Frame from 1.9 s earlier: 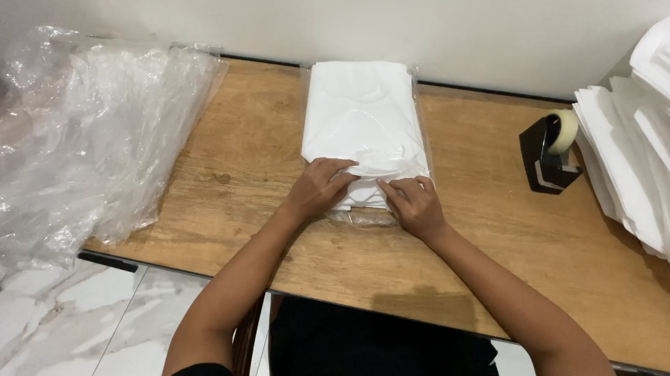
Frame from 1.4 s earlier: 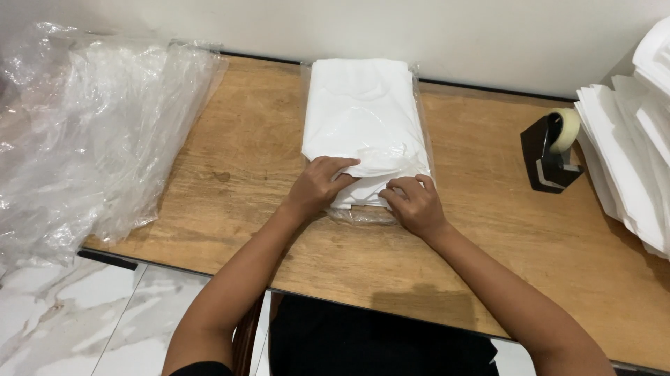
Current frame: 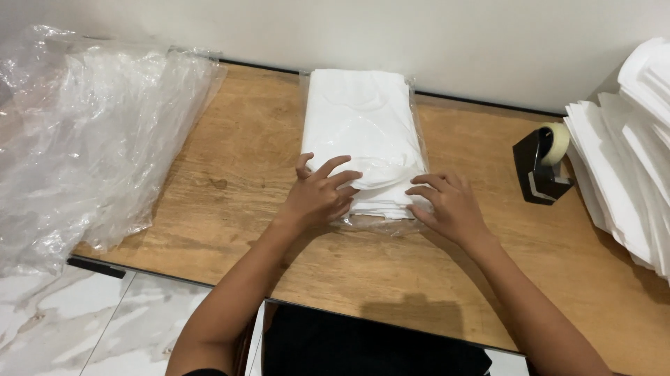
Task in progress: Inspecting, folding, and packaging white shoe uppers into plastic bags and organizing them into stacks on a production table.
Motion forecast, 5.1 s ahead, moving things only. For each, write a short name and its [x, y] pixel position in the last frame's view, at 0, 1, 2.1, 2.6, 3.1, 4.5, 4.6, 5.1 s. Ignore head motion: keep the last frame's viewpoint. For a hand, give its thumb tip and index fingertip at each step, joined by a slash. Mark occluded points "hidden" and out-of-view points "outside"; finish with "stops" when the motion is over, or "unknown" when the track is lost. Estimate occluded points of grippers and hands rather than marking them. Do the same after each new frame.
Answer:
left hand: [352, 190]/[352, 193] [348, 190]/[350, 192] [346, 195]/[345, 195] [351, 207]/[348, 198] [349, 200]/[348, 202] [345, 211]/[352, 205] stops
right hand: [413, 205]/[412, 194] [417, 198]/[411, 193] [411, 203]/[408, 201] [409, 201]/[407, 199] [407, 204]/[404, 205] [399, 215]/[402, 210] [396, 216]/[398, 211] [394, 218]/[396, 203]

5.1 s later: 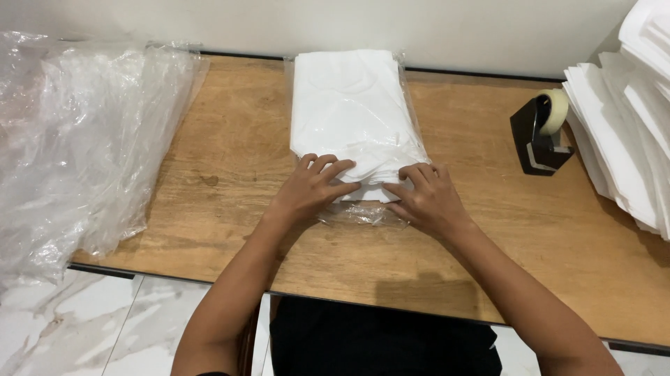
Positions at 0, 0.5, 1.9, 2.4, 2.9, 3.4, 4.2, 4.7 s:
clear plastic bag of white shoe uppers: [352, 132] [354, 131] [359, 148] [358, 154] [358, 154] [355, 155] [356, 152] [352, 150]
left hand: [343, 198]/[355, 186] [348, 189]/[350, 154] [292, 239]/[292, 231] [289, 263]/[304, 249] [302, 269]/[318, 260] [313, 261]/[309, 246] [338, 250]/[351, 234] [329, 250]/[341, 227]
right hand: [389, 202]/[390, 187] [401, 197]/[400, 187] [457, 219]/[449, 208] [452, 243]/[449, 226] [457, 258]/[445, 253] [443, 247]/[433, 230] [414, 239]/[393, 229] [434, 256]/[388, 227]

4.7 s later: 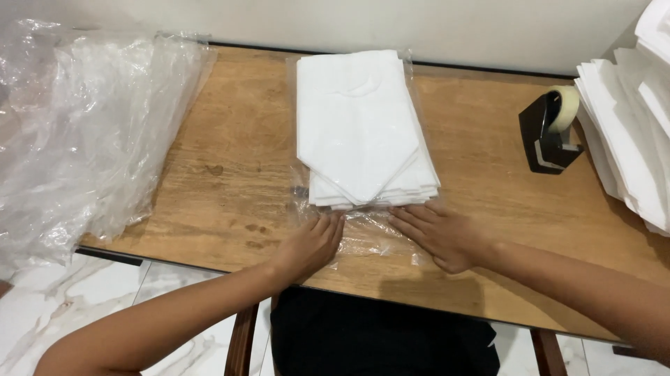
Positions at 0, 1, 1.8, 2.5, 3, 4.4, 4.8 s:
left hand: [332, 240]/[344, 218] [335, 228]/[336, 219] [324, 230]/[321, 207] [308, 228]/[310, 226] [298, 242]/[335, 219] [347, 228]/[352, 219] [354, 231]/[362, 220]
right hand: [436, 251]/[391, 221] [406, 220]/[407, 216] [419, 214]/[421, 194] [429, 220]/[412, 201] [418, 224]/[410, 211] [408, 226]/[383, 215] [400, 226]/[392, 220]

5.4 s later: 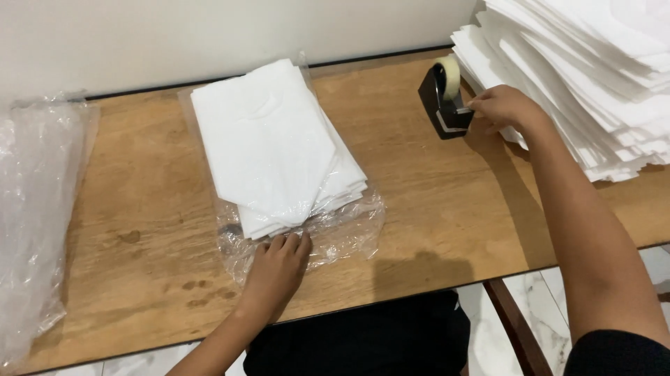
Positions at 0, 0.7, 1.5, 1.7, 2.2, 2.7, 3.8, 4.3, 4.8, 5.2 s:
strip of clear tape: hidden [458, 104] [463, 111] [463, 110] [463, 113] stops
right hand: [469, 102]/[470, 109] [461, 97]/[458, 111] [470, 105]/[469, 110] [473, 109]/[468, 116] [466, 116]/[462, 125] [470, 114]/[464, 127] [480, 116]/[472, 121] [479, 111]/[469, 120] [466, 119]/[479, 124] [463, 117]/[481, 129]

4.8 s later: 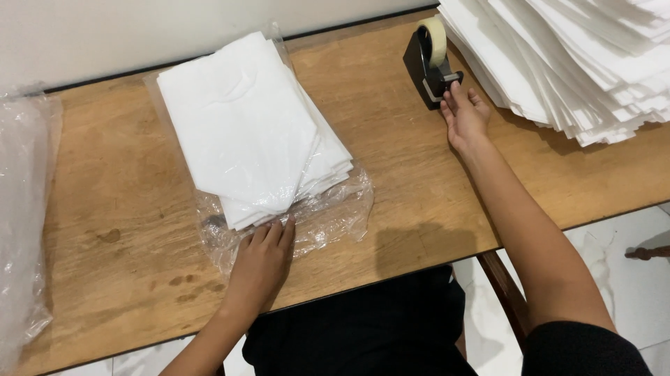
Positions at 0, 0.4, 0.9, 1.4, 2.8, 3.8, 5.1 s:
clear plastic bag of white shoe uppers: [253, 141] [252, 140] [253, 142] [252, 142] [240, 147] [242, 139] [246, 142]
strip of clear tape: [452, 82] [452, 82] [452, 82] [452, 83] [283, 214] [290, 212] [293, 210]
left hand: [283, 247]/[290, 217] [280, 247]/[289, 218] [279, 247]/[289, 217] [286, 247]/[291, 221] [278, 235]/[282, 226] [282, 226]/[283, 216] [282, 228]/[285, 216]
right hand: [454, 85]/[468, 90] [451, 82]/[471, 95] [450, 83]/[459, 90] [449, 84]/[449, 91] [291, 224]/[279, 163] [292, 220]/[296, 209] [290, 218]/[302, 200]

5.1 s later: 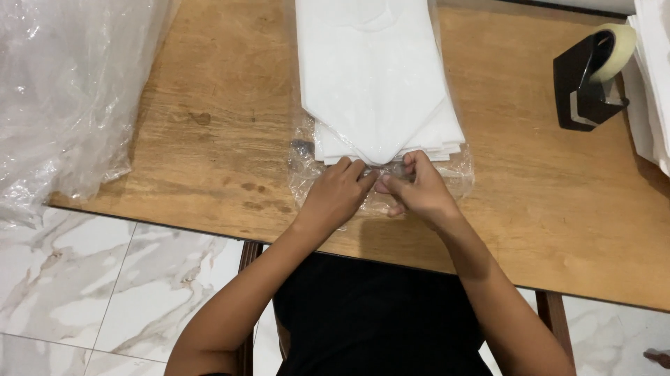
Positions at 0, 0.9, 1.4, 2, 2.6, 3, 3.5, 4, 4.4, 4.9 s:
left hand: [367, 185]/[374, 175] [365, 206]/[376, 179] [308, 223]/[334, 204] [307, 209]/[299, 200] [297, 143]/[293, 155] [304, 130]/[299, 142] [314, 136]/[307, 114] [333, 130]/[333, 126] [392, 178]/[397, 157] [377, 155]/[377, 143]
right hand: [384, 178]/[400, 165] [410, 202]/[384, 179] [466, 215]/[454, 193] [459, 199]/[476, 187] [457, 130]/[462, 145] [451, 121]/[452, 134] [448, 124]/[454, 122] [446, 132]/[449, 129] [446, 129]/[447, 129] [448, 126]/[445, 118]

